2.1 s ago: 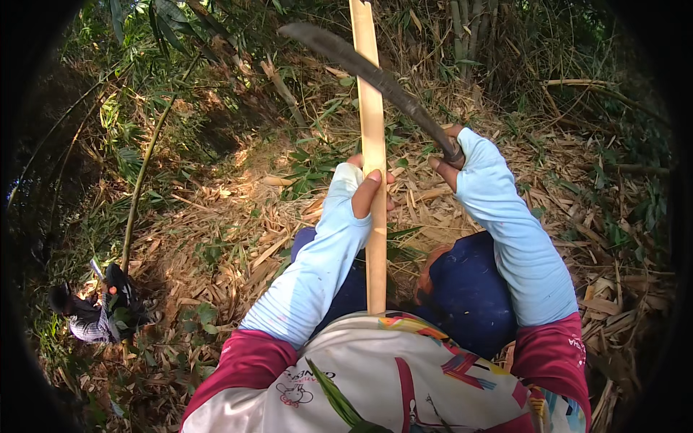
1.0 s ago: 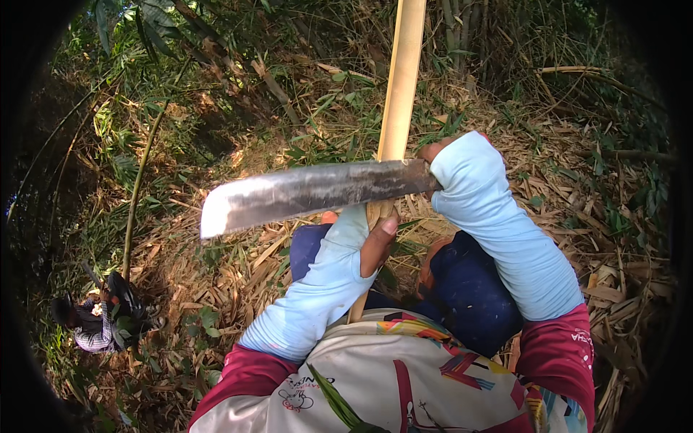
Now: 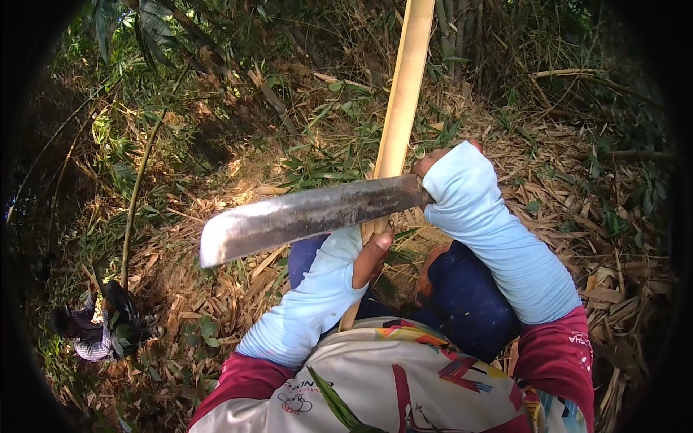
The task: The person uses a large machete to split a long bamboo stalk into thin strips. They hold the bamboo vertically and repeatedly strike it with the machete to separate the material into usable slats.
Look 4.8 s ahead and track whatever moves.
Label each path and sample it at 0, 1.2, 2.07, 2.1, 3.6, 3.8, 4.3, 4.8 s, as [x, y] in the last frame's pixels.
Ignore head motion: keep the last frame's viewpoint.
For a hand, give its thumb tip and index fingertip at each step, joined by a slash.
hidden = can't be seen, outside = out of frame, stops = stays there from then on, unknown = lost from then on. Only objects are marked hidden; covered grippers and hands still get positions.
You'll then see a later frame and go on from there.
large machete: [344, 206] [375, 120] [402, 76] [396, 86] [438, 60] [424, 72] [330, 239] [330, 252]
split bamboo slat: [390, 162] [384, 183] [379, 194] [379, 193] [304, 158] [314, 162] [363, 177] [374, 182]
left hand: [387, 234]/[384, 222] [372, 269]/[368, 243] [351, 292]/[348, 287] [350, 293]/[347, 288] [310, 196]/[329, 191] [323, 202]/[341, 199] [375, 232]/[387, 244] [388, 245]/[386, 253]
right hand: [429, 188]/[424, 172] [457, 156]/[452, 133] [462, 145]/[463, 130] [463, 143]/[463, 128] [443, 148]/[453, 134] [436, 158]/[443, 139] [418, 215]/[414, 192] [415, 216]/[413, 201]

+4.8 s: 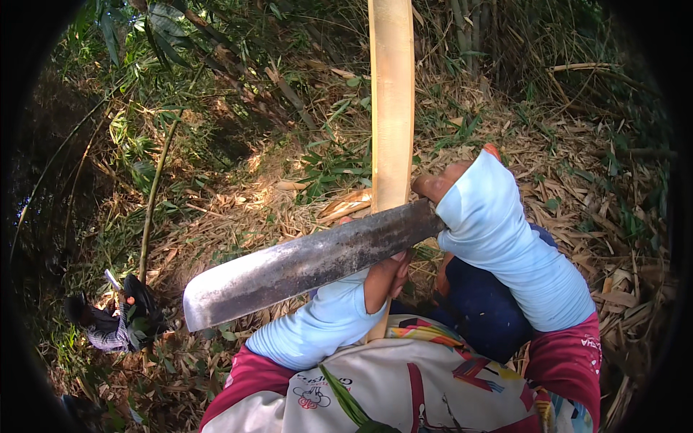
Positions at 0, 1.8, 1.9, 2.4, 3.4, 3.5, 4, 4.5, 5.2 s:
large machete: [346, 249] [345, 247] [340, 265] [344, 256] [346, 212] [342, 241] [349, 213] [366, 104] [489, 34]
split bamboo slat: [391, 179] [380, 176] [382, 174] [385, 174] [388, 160] [389, 165] [400, 153] [413, 177] [359, 159]
left hand: [405, 242]/[403, 250] [394, 237]/[390, 269] [395, 238]/[393, 258] [392, 251]/[394, 263] [403, 256]/[397, 242] [403, 255]/[397, 241] [409, 261]/[402, 247] [411, 262]/[414, 247] [338, 207]/[379, 184]
right hand: [432, 213]/[430, 199] [435, 221]/[431, 206] [435, 221]/[431, 207] [437, 217]/[436, 203] [444, 190]/[445, 181] [443, 200]/[442, 191] [448, 181]/[447, 167] [474, 137]/[471, 113] [486, 120]/[494, 110]

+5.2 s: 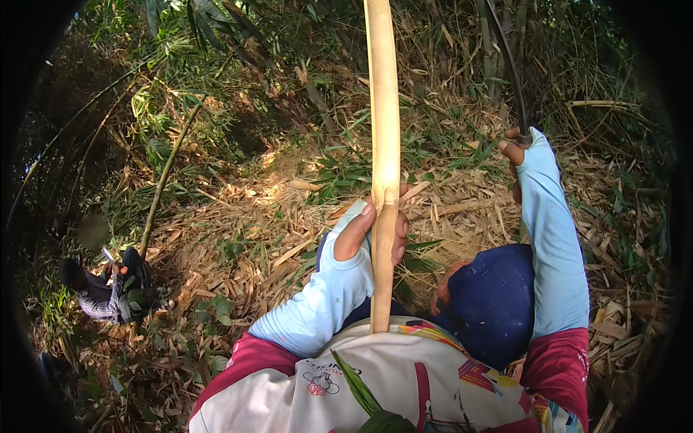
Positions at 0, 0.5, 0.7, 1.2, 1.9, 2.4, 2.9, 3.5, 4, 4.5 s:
large machete: [511, 65] [450, 84] [449, 88] [438, 102] [455, 88] [456, 97] [445, 100] [442, 101] [443, 90] [377, 159]
split bamboo slat: [386, 162] [310, 157] [304, 161] [292, 166] [293, 181] [261, 181] [236, 179] [236, 179] [282, 167] [346, 185]
left hand: [363, 202]/[399, 188] [335, 196]/[319, 178] [331, 199]/[311, 184] [302, 212]/[312, 184] [272, 203]/[312, 170] [237, 171]/[248, 152] [216, 180]/[223, 162] [241, 185]/[241, 164] [291, 184]/[298, 162] [363, 208]/[357, 189]
right hand: [499, 144]/[508, 136] [464, 165]/[473, 149] [462, 167]/[471, 151] [465, 175]/[470, 158] [463, 153]/[468, 143] [462, 159]/[466, 150] [454, 169]/[461, 155] [455, 169]/[462, 157] [456, 170]/[462, 150] [449, 201]/[447, 175]

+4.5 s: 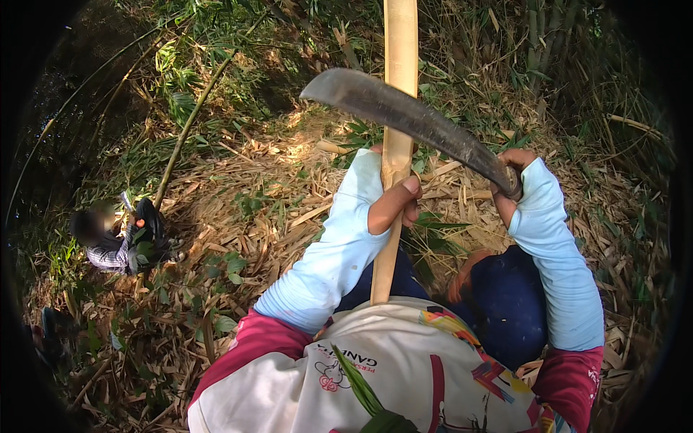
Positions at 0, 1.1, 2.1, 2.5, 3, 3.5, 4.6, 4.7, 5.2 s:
large machete: [431, 128] [401, 210] [394, 221] [394, 215] [395, 195] [394, 199] [388, 214] stops
split bamboo slat: [397, 149] [466, 165] [460, 169] [459, 168] [456, 159] [448, 163] [453, 172] stops
left hand: [414, 178]/[407, 156] [476, 238]/[458, 187] [470, 237]/[453, 199] [474, 238]/[459, 212] [476, 223]/[464, 201] [462, 226]/[443, 192] [462, 236]/[448, 205] [458, 238]/[444, 204] [468, 232]/[458, 215]
right hand: [500, 188]/[503, 159] [486, 216]/[488, 199] [480, 217]/[486, 203] [481, 217]/[484, 199] [485, 204]/[486, 191] [480, 215]/[480, 201] stops

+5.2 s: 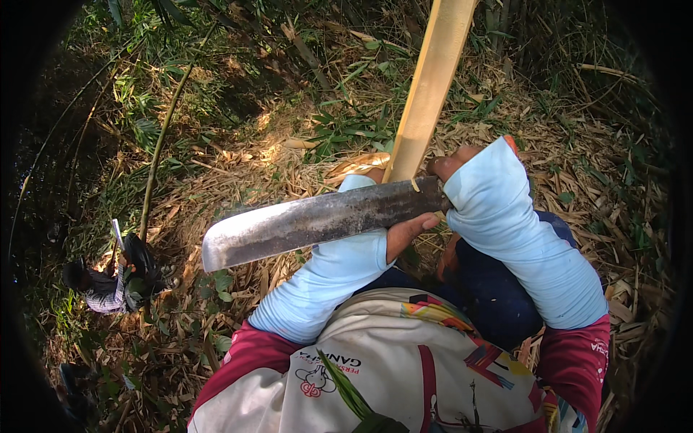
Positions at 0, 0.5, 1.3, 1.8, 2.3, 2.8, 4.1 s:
large machete: [346, 213] [343, 201] [340, 200] [345, 215] [354, 222] [339, 186] [338, 214]
split bamboo slat: [408, 154] [399, 148] [398, 152] [410, 157] [420, 159] [398, 150] [388, 166]
left hand: [433, 219]/[420, 201] [427, 218]/[395, 169] [431, 222]/[397, 170] [438, 225]/[410, 178] [443, 229]/[412, 191] [427, 220]/[406, 190] [412, 231]/[386, 175]
right hand: [448, 201]/[442, 176] [445, 196]/[437, 182] [441, 204]/[433, 190] [442, 205]/[437, 183] [442, 219]/[434, 173] [433, 201]/[427, 185] [436, 207]/[429, 192]

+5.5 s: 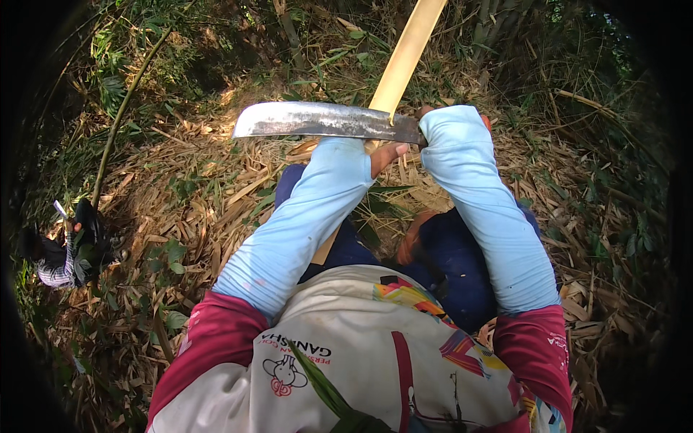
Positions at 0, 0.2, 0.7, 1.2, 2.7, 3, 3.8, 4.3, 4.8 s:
large machete: [346, 122] [379, 76] [521, 55] [474, 66] [435, 34] [338, 153] [350, 121] [355, 106] [399, 41]
split bamboo slat: [383, 103] [372, 116] [332, 163] [367, 126] [397, 125] [389, 115] [388, 125] [392, 127] [406, 128]
left hand: [398, 152]/[377, 132] [389, 162]/[360, 152] [335, 211]/[324, 188] [363, 164]/[364, 138] [385, 180]/[387, 158] [382, 171]/[384, 156] [378, 183]/[380, 162] [382, 185]/[384, 168] [389, 197]/[390, 174]
right hand: [433, 141]/[428, 125] [461, 122]/[455, 115] [520, 109]/[531, 108] [461, 108]/[473, 97] [490, 107]/[487, 92] [426, 150]/[424, 143] [438, 133]/[436, 126] [451, 127]/[449, 117] [472, 114]/[467, 103]

